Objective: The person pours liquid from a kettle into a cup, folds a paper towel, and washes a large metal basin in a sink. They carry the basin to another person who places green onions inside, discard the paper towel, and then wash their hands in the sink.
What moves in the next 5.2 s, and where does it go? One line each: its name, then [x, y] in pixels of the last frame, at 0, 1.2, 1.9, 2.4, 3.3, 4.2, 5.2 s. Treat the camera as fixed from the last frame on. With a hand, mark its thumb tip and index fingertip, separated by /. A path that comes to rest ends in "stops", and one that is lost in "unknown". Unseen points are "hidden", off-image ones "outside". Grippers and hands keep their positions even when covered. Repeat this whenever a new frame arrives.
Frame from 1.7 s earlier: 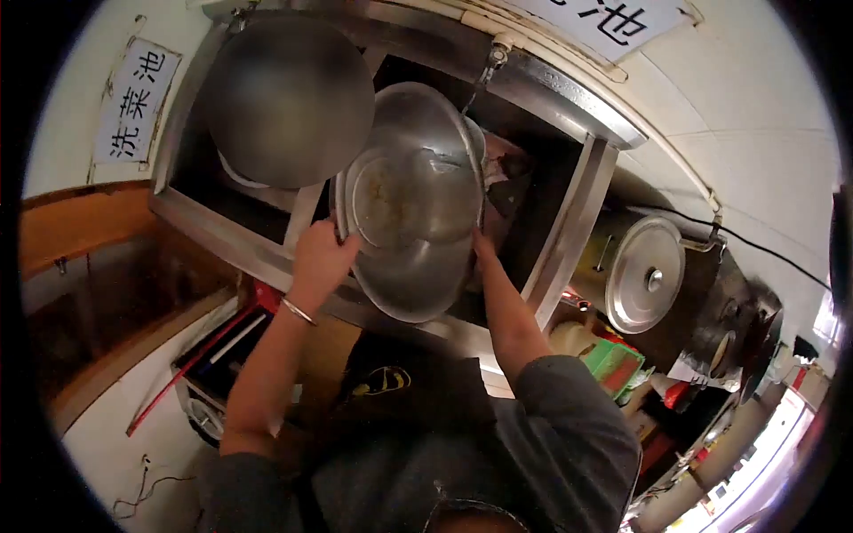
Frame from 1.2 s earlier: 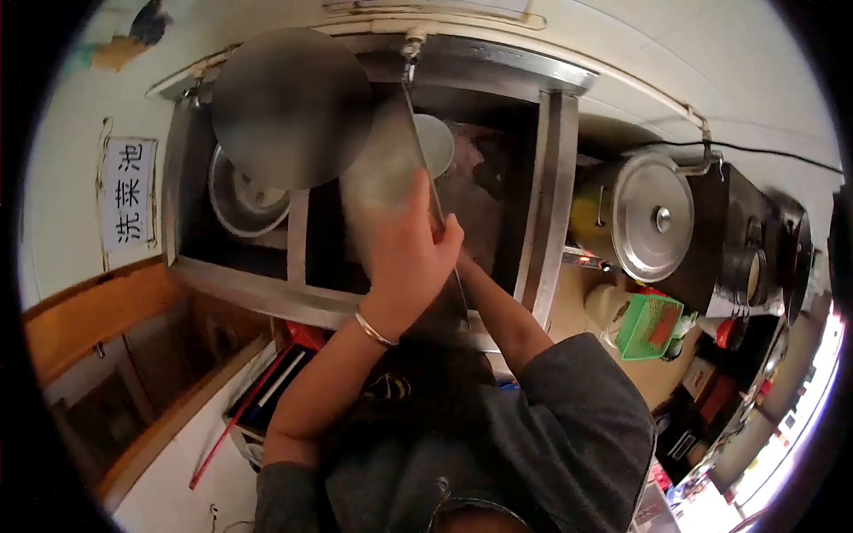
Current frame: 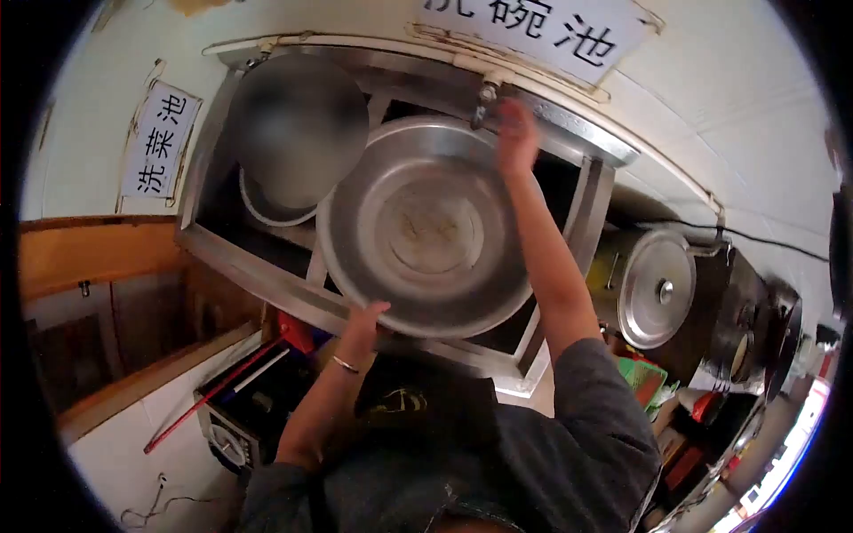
large metal basin: [429, 227] [458, 236] [461, 395] [464, 390] outside outside [632, 532]
left hand: [385, 308]/[387, 302] [386, 316]/[390, 313] [373, 352]/[386, 360] [306, 397]/[324, 408] outside [627, 529]/[622, 527] [641, 528]/[639, 528]
right hand: [483, 118]/[501, 102] [465, 168]/[480, 143] [447, 374]/[454, 371] [565, 399]/[557, 384] outside outside/[486, 532] outside

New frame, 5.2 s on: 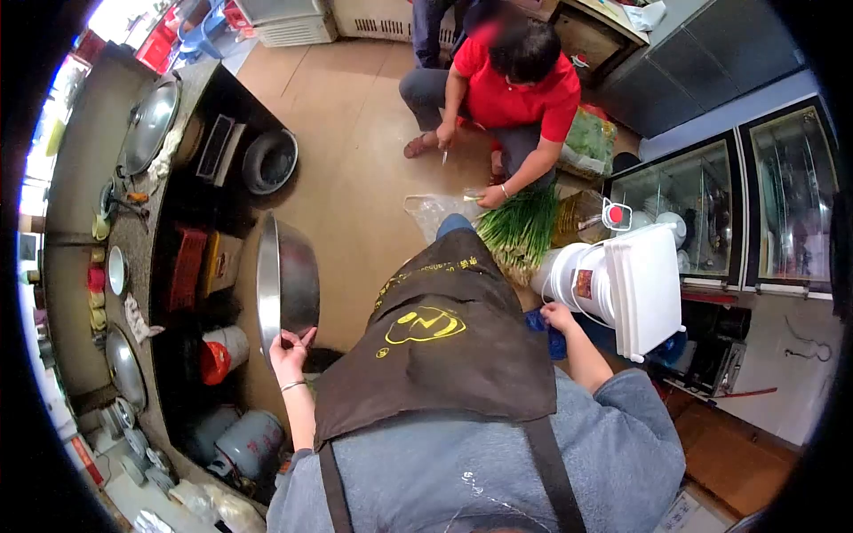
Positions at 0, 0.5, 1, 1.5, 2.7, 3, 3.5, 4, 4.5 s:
large metal basin: [287, 289] [288, 251] [339, 230] [404, 251] [418, 248] [421, 247] [430, 244] stops
left hand: [284, 331]/[287, 326] [278, 288]/[284, 283] [327, 267]/[330, 267] [391, 273]/[392, 275] [407, 273]/[408, 276] [408, 272]/[409, 275] [420, 275]/[413, 280] [420, 273]/[412, 274] [397, 307]/[392, 309]
right hand: [540, 309]/[541, 311] [506, 270]/[506, 269] [532, 277]/[532, 278] [523, 312]/[523, 311] [501, 331]/[503, 328] [502, 330]/[504, 327] [500, 323]/[504, 322] [503, 315]/[506, 313] [522, 317]/[526, 313]

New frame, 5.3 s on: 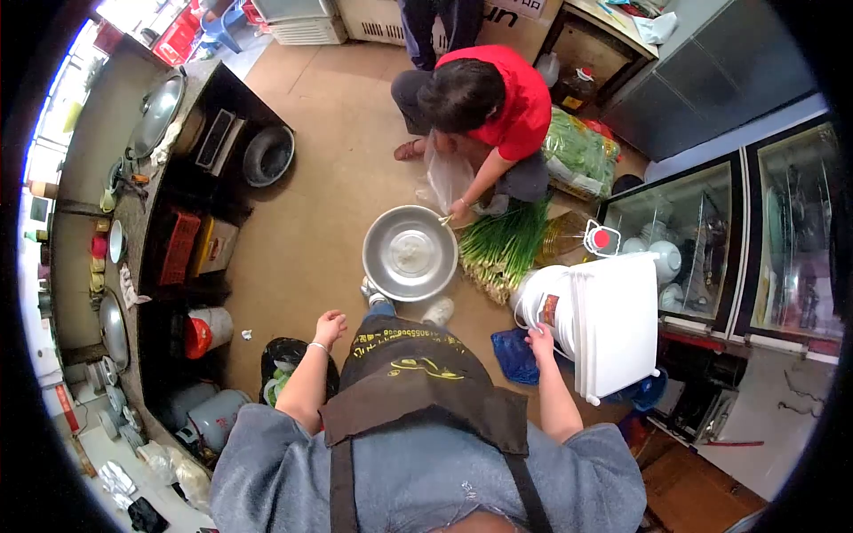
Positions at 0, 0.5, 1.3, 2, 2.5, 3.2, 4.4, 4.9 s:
crumpled white paper towel: [247, 334] [247, 334] [247, 334] [247, 334] [247, 334] [247, 334] [247, 334] [192, 344]
left hand: [344, 315]/[342, 312] [348, 304]/[346, 300] [338, 335]/[335, 330] [319, 314]/[318, 316] [258, 345]/[260, 346] [238, 383]/[239, 382] [241, 358]/[249, 370] [227, 358]/[233, 368]
right hand: [529, 330]/[535, 324] [524, 365]/[530, 359] [529, 339]/[532, 333] [495, 366]/[494, 369] [404, 360]/[405, 362] [356, 339]/[362, 344] [245, 344]/[241, 340] [193, 352]/[188, 353]

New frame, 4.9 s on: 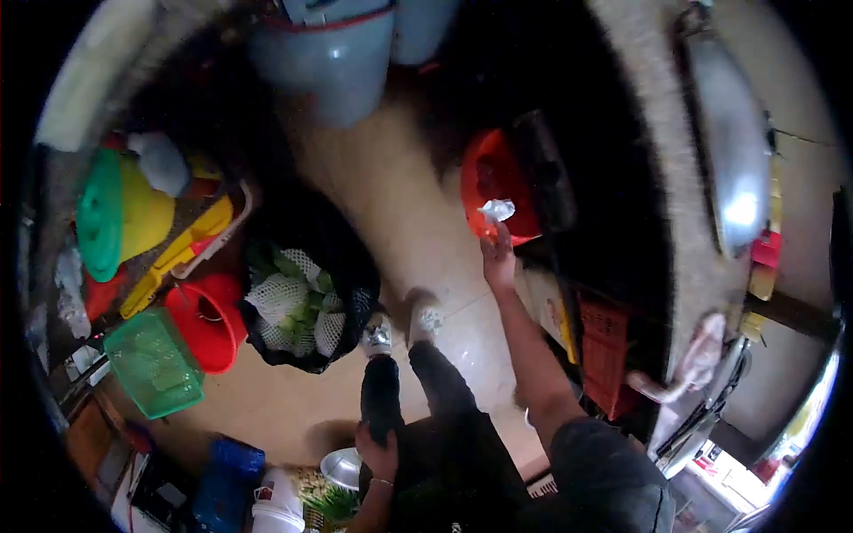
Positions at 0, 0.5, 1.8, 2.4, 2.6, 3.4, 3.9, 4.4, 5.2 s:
left hand: [390, 435]/[366, 426] [314, 518]/[313, 514] outside [145, 503]/[146, 502] [118, 484]/[120, 482] unknown
right hand: [480, 247]/[490, 229] [466, 413]/[461, 407] [103, 448]/[102, 443] unknown

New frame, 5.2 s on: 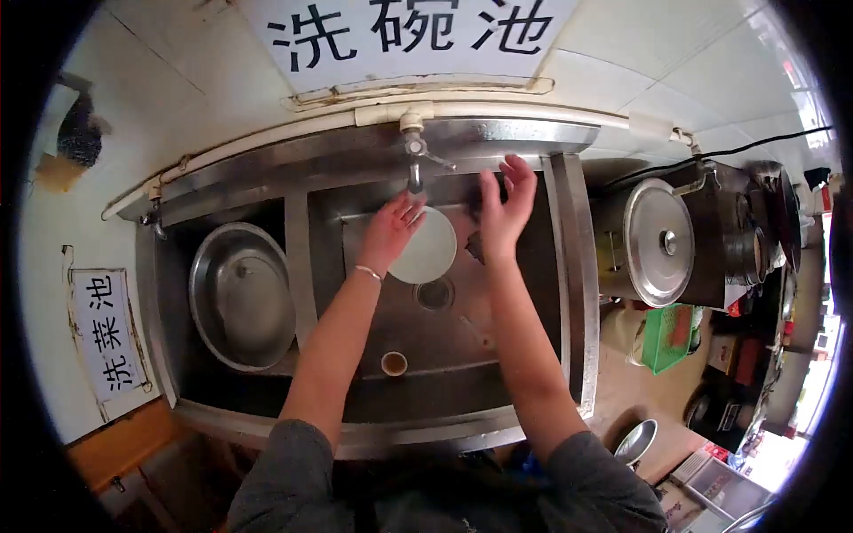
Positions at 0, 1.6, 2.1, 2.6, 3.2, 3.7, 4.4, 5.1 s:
left hand: [395, 200]/[405, 193] [373, 434]/[397, 418] [617, 502]/[646, 480] [707, 397]/[712, 368] [728, 434]/[730, 422] [744, 396]/[744, 384] [758, 416]/[756, 412] [763, 428]/[761, 427]
right hand: [479, 177]/[501, 162] [630, 506]/[585, 477] [646, 483]/[636, 478] [687, 446]/[683, 440] [625, 492]/[622, 493] [729, 438]/[727, 437] [702, 452]/[700, 451] [735, 444]/[732, 444]

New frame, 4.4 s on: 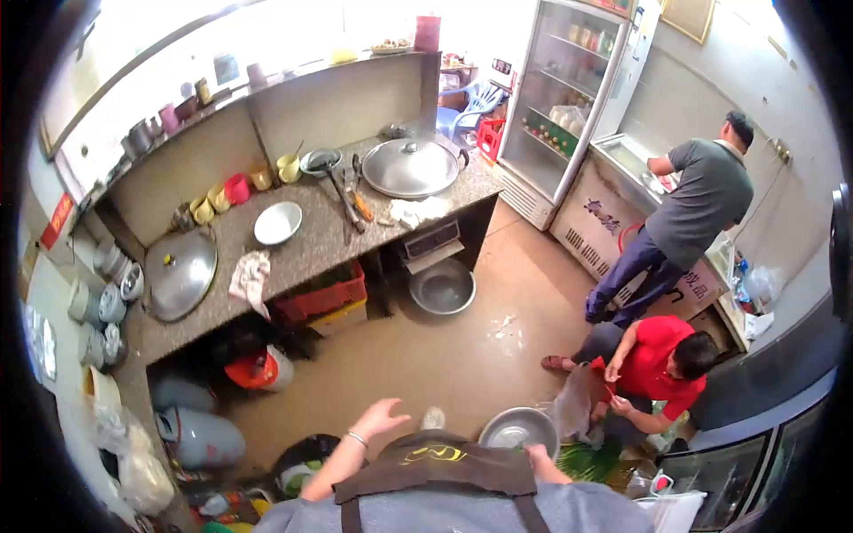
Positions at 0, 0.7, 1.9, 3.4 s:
clear plastic bag with dark contents: [393, 132] [393, 132] [405, 128] [446, 95]
left hand: [408, 419]/[399, 401] [437, 208]/[434, 210] [431, 115]/[423, 110] [478, 59]/[472, 59]
right hand: [521, 445]/[519, 448] [492, 285]/[492, 287] [578, 223]/[579, 226] [496, 95]/[492, 100]

